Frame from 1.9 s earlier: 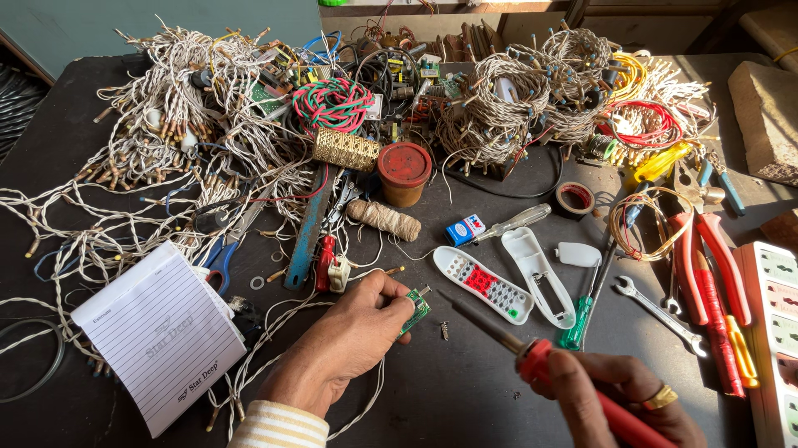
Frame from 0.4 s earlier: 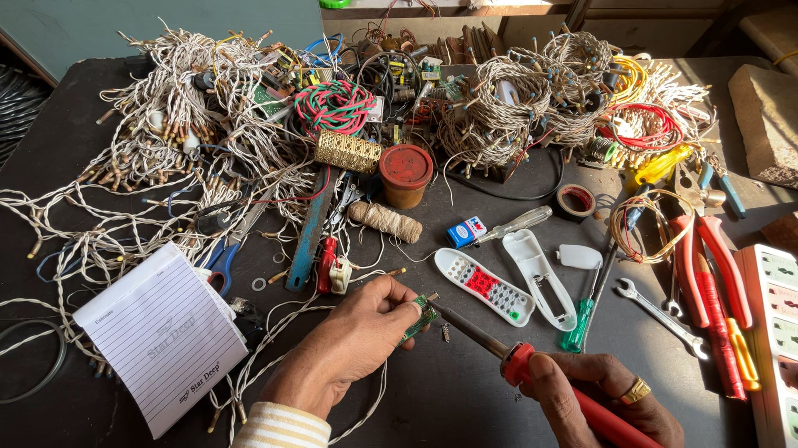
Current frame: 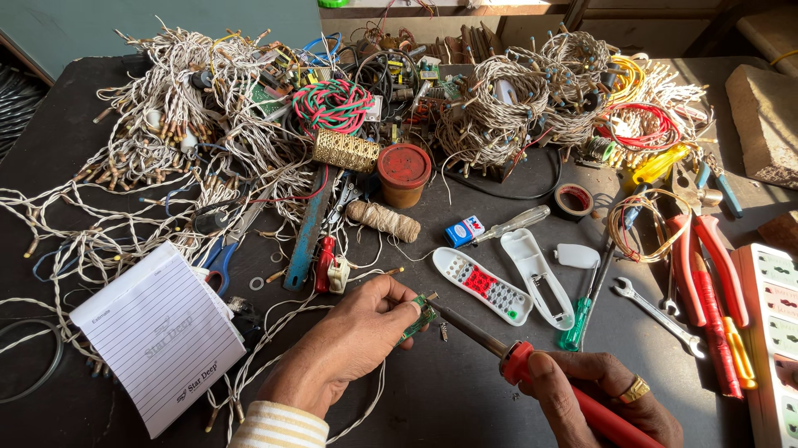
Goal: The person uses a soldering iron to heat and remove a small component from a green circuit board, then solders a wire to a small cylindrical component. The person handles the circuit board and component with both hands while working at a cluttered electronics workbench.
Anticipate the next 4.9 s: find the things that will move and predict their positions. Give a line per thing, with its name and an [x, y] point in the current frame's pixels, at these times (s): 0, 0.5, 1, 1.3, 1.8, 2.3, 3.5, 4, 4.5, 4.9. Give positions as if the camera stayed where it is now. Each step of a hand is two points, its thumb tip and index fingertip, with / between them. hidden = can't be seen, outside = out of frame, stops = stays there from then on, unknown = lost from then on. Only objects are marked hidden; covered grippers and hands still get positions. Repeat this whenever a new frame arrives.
red-handled soldering iron: [520, 363] [520, 362] [515, 365] [513, 367] [515, 368] [515, 368] [557, 333] [577, 294] [516, 270] [479, 274]
left hand: [414, 310]/[415, 311] [415, 310]/[415, 313] [417, 308]/[415, 312] [419, 306]/[418, 310] [419, 309]/[417, 312] [420, 306]/[417, 313] [414, 310]/[411, 318] [420, 317]/[415, 325] stops
right hand: [544, 362]/[547, 365] [545, 362]/[551, 365] [537, 361]/[545, 369] [533, 361]/[543, 369] [537, 363]/[546, 368] [534, 364]/[543, 371] [587, 329]/[581, 338] [587, 312]/[591, 288] [488, 325]/[494, 298] [455, 331]/[472, 286]

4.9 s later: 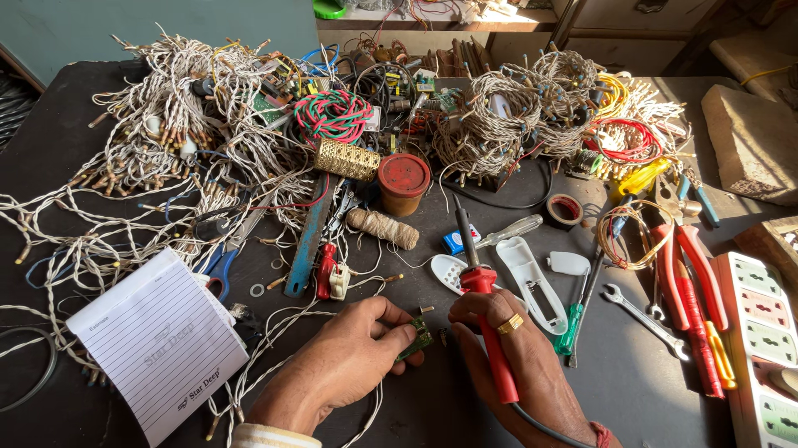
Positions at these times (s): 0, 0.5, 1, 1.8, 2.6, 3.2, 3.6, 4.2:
red-handled soldering iron: [479, 281] [487, 271] [550, 240] [563, 236] [564, 239] [530, 249] [532, 250] [549, 244]
green circuit board: [415, 337] [413, 339] [428, 330] [423, 323] [413, 304] [413, 314] [426, 322] [445, 314]
small metal spring contact: [444, 337] [449, 323] [468, 297] [471, 293] [471, 299] [450, 310] [454, 306] [466, 289]
left hand: [416, 330]/[412, 335] [413, 328]/[408, 334] [427, 319]/[437, 326] [427, 300]/[448, 309] [463, 316]/[468, 312] [445, 326]/[435, 308] [433, 324]/[441, 304] [440, 317]/[442, 307]
right hand: [455, 337]/[473, 293] [460, 331]/[469, 300] [491, 302]/[534, 265] [496, 302]/[546, 263] [493, 305]/[547, 270] [470, 319]/[509, 278] [470, 319]/[509, 274] [495, 300]/[540, 261]

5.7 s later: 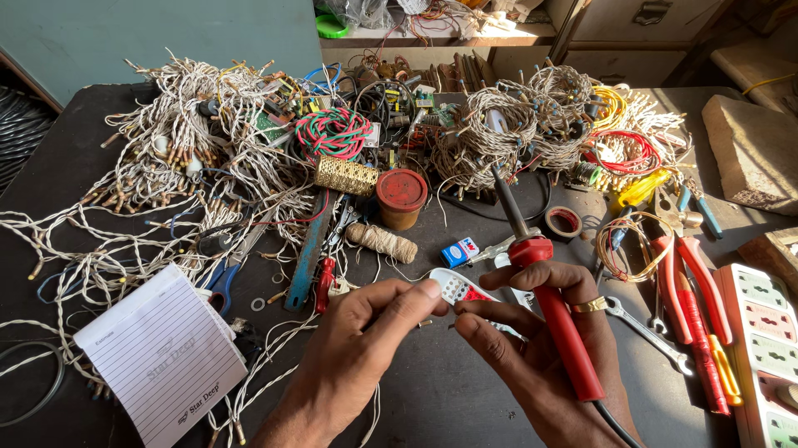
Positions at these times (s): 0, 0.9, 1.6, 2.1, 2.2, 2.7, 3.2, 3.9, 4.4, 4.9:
red-handled soldering iron: [531, 254] [505, 271] [519, 359] [492, 361] [491, 361] [489, 363] [492, 365] [548, 316] [547, 316] [543, 321]
green circuit board: hidden [391, 327] [321, 282] [327, 293] [328, 293] [330, 294] [329, 294] [412, 352] [405, 344] [400, 325]
small metal spring contact: [454, 319] hidden [377, 274] [383, 280] [384, 280] [385, 283] [386, 282] [414, 339] [432, 377] [432, 377]
left hand: [416, 287]/[435, 325] [448, 329]/[445, 354] [361, 270]/[368, 287] [374, 265]/[376, 288] [375, 266]/[377, 287] [377, 267]/[379, 287] [376, 269]/[378, 288] [426, 356]/[411, 362] [426, 347]/[406, 362] [417, 346]/[406, 298]
right hand: [478, 329]/[519, 279] [458, 362]/[493, 309] [540, 372]/[526, 368] [529, 373]/[512, 370] [527, 370]/[514, 370] [519, 372]/[510, 372] [517, 388]/[511, 376] [599, 338]/[568, 329] stops

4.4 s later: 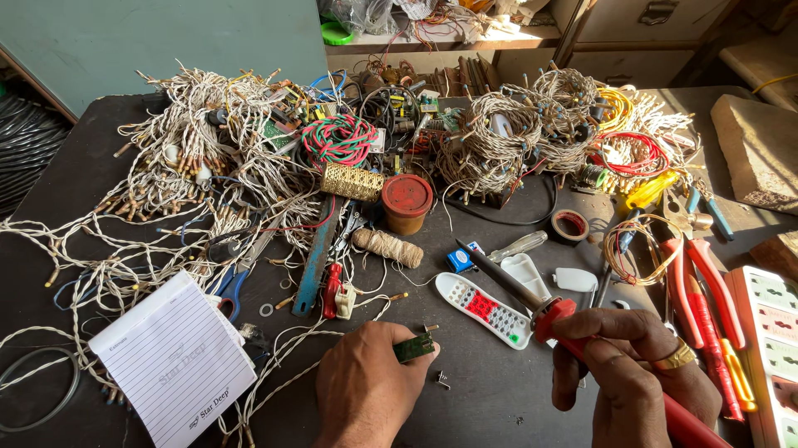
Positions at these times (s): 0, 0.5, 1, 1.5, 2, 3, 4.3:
red-handled soldering iron: [556, 320] [552, 325] [521, 352] [510, 358] [506, 360] [512, 359] [498, 371]
green circuit board: [413, 348] [408, 329] [396, 300] [399, 303] [401, 305] stops
left hand: [434, 351]/[415, 366] [425, 351]/[414, 302] [384, 295]/[373, 289] [387, 298]/[380, 295] [386, 302]/[381, 300] stops
right hand: [605, 348]/[573, 329] [606, 342]/[572, 332] [560, 363]/[542, 357] [550, 370]/[539, 363] [544, 374]/[532, 367] [548, 382]/[534, 368] [525, 391]/[515, 381]

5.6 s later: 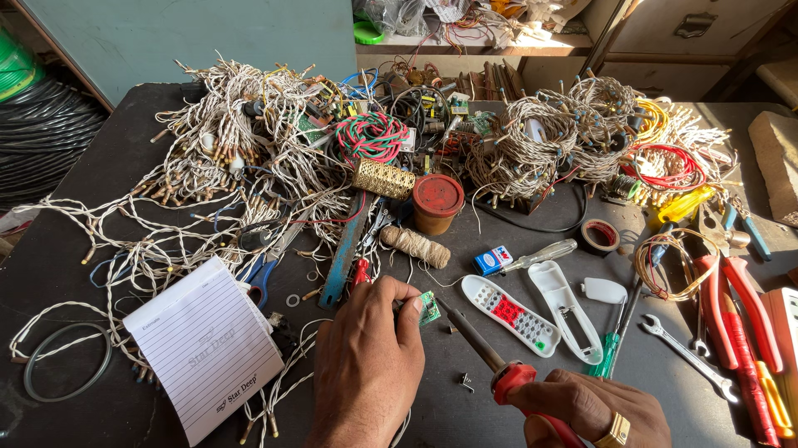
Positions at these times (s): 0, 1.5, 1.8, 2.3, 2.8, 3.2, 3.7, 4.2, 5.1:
red-handled soldering iron: [514, 383] [514, 383] [521, 380] [663, 317] outside hidden hidden hidden hidden
green circuit board: [425, 309] [425, 312] [424, 311] [419, 305] [411, 312] [431, 318] [427, 320] [427, 319] [455, 330]
small metal spring contact: [466, 382] [466, 382] [466, 382] [466, 382] [466, 382] [466, 382] hidden hidden [475, 351]
left hand: [414, 305]/[405, 304] [413, 306]/[408, 303] [410, 304]/[405, 300] [405, 297]/[393, 286] [404, 300]/[396, 298] [422, 307]/[408, 302] [418, 311]/[406, 302] [417, 311]/[405, 309] [452, 318]/[447, 320]
right hand: [524, 405]/[525, 397] [537, 404]/[528, 397] [546, 394]/[537, 391] [735, 319]/[685, 317] outside outside [503, 392]/[478, 372] [476, 389]/[452, 370] [486, 348]/[487, 355]

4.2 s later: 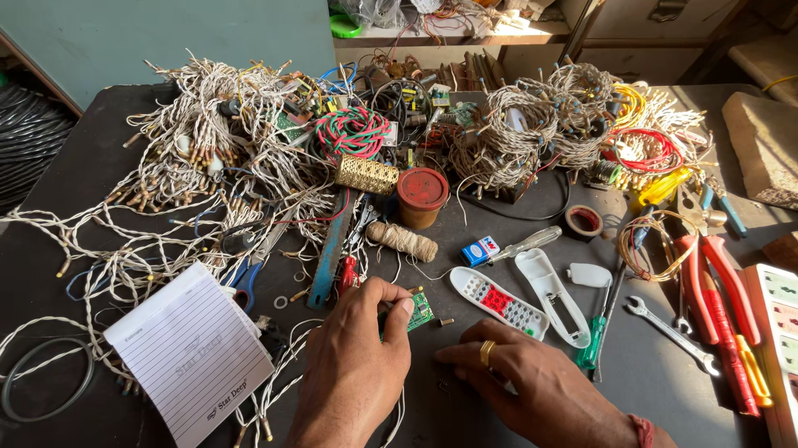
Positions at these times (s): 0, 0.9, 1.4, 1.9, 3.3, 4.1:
green circuit board: [416, 311] [444, 321] [452, 319] [464, 320] [468, 330] [453, 329]
small metal spring contact: hidden [465, 340] [479, 304] [485, 306] [486, 313] [471, 309]
left hand: [407, 303]/[395, 302] [441, 309]/[436, 311] [442, 310]/[447, 314] [455, 311]/[472, 328] [460, 322]/[470, 331] [449, 320]/[453, 318]
right hand: [468, 378]/[443, 360] [476, 337]/[477, 344] [489, 315]/[488, 309] [493, 322]/[502, 302] [490, 339]/[499, 311] [492, 331]/[481, 301]

